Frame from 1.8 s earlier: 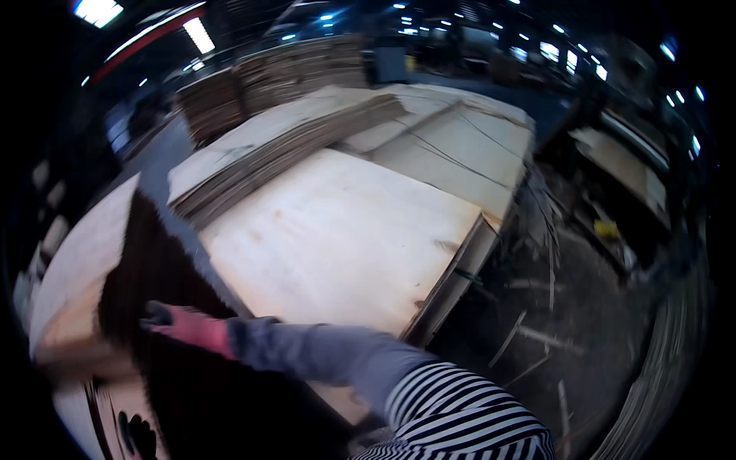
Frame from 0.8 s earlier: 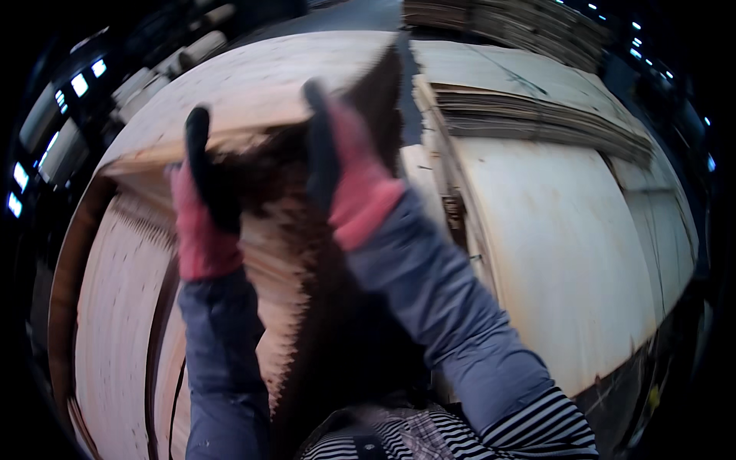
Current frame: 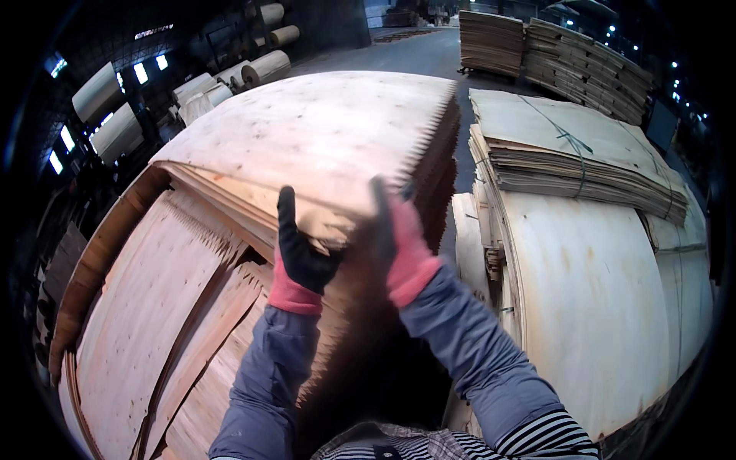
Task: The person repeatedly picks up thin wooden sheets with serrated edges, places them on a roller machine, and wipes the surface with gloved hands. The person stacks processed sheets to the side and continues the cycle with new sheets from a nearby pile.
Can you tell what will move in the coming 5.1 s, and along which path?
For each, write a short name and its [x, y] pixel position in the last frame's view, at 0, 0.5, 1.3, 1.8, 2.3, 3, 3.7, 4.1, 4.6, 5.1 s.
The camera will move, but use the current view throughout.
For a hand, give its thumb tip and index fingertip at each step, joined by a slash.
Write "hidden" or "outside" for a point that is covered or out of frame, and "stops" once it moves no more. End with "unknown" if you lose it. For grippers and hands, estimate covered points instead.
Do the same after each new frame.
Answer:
bundle of serrated veneer sheets: [316, 138] [276, 156] [157, 350] [231, 434] [281, 428] [227, 414] hidden hidden hidden hidden
left hand: [283, 194]/[318, 185] [309, 235]/[289, 206] [143, 401]/[156, 398] outside outside outside outside unknown
right hand: [371, 183]/[380, 174] [416, 240]/[459, 210] [410, 317]/[413, 306] outside/[470, 459] [488, 459]/[492, 441] [415, 388]/[409, 389] outside unknown

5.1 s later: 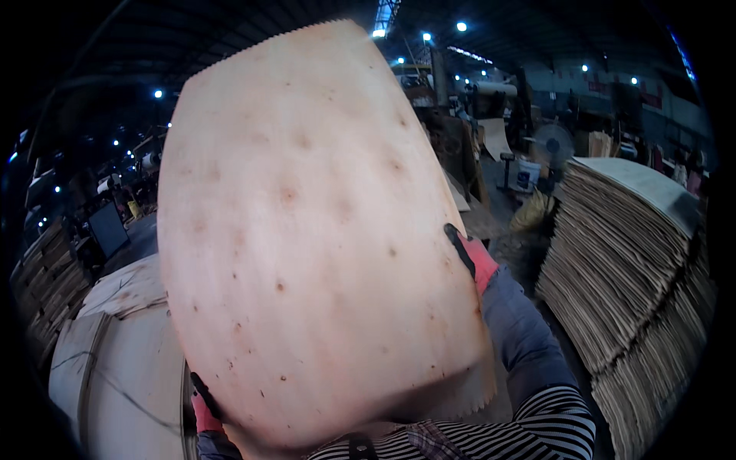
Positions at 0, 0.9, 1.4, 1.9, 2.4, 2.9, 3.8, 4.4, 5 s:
bundle of serrated veneer sheets: [316, 236] [366, 227] [371, 231] [343, 227] stops
long dark metal rod: hidden [448, 154] [448, 154] [448, 154] [448, 154] [448, 154] [448, 140] [426, 141] [419, 136]
left hand: [195, 377]/[209, 375] [308, 243]/[296, 234] [319, 264]/[308, 249] [437, 226]/[436, 212] [474, 210]/[463, 200] [475, 204]/[465, 199] [490, 197]/[484, 199] [472, 188]/[466, 192] [462, 186]/[458, 190]
right hand: [449, 224]/[445, 245] [410, 190]/[424, 187] [419, 250]/[429, 232] [501, 256]/[506, 242] [513, 175]/[503, 169] [483, 153]/[477, 153] [446, 139]/[444, 141] [430, 135]/[427, 137] [422, 130]/[420, 131]

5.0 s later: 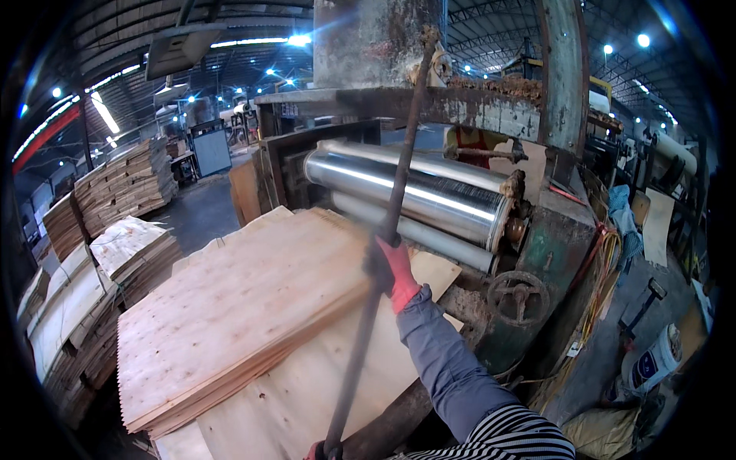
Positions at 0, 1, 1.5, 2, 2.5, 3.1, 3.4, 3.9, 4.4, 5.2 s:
long dark metal rod: [388, 239] [384, 258] [383, 260] [383, 262] stops

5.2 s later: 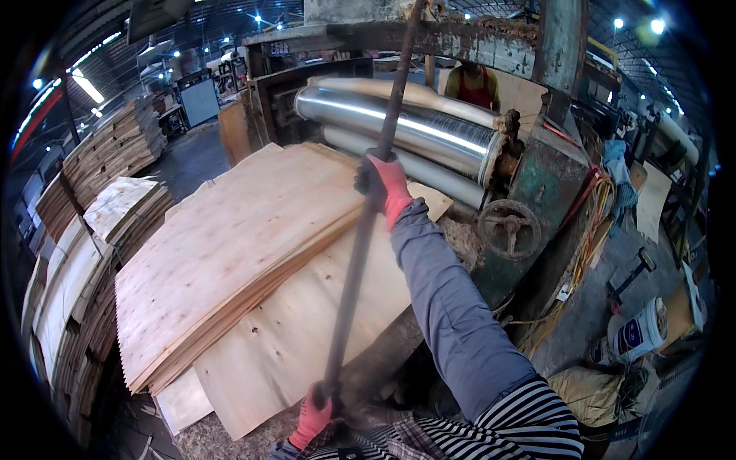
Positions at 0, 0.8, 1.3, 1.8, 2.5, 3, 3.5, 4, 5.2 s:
long dark metal rod: [375, 190] [373, 192] [375, 193] [377, 196] [383, 195] [380, 195] [350, 206] [287, 223] [362, 346]
left hand: [333, 396]/[329, 384] [330, 394]/[328, 387] [332, 396]/[330, 389] [335, 399]/[334, 392] [343, 404]/[341, 395] [339, 405]/[340, 400] [308, 439]/[304, 430] outside outside
right hand: [368, 153]/[371, 156] [370, 135]/[371, 142] [371, 132]/[373, 134] [374, 131]/[377, 134] [379, 131]/[380, 133] [377, 131]/[377, 136] [331, 196]/[340, 199] [273, 205]/[286, 207] [356, 305]/[361, 291]

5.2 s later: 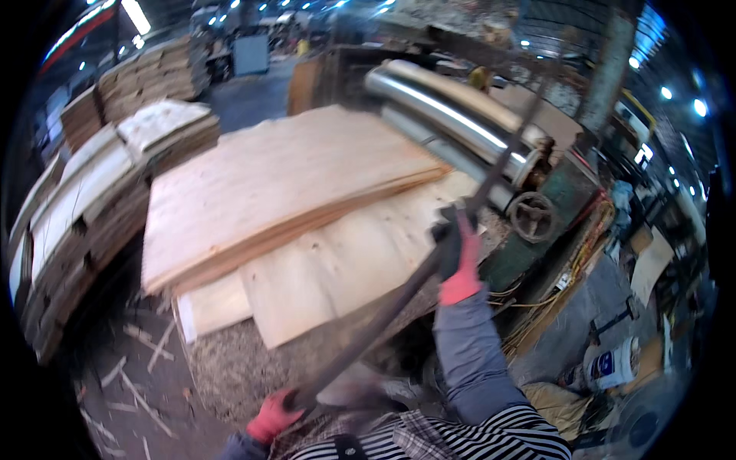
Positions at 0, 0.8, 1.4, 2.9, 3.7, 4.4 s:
long dark metal rod: [443, 247] [438, 267] stops
pinkish serrated veneer sheet: hidden hidden hidden [229, 115] [191, 95] [191, 95]
knotty serrated veneer sheet: hidden hidden hidden [204, 185] [184, 152] [241, 130]
left hand: [304, 410]/[298, 391] [181, 379]/[168, 361] [124, 321]/[117, 301] [158, 183]/[166, 178] [143, 163]/[158, 159] [159, 178]/[167, 175]
right hand: [456, 208]/[454, 204] [341, 318]/[372, 303] [220, 317]/[233, 293] [256, 178]/[272, 179] [141, 228]/[150, 223] [205, 175]/[211, 166]

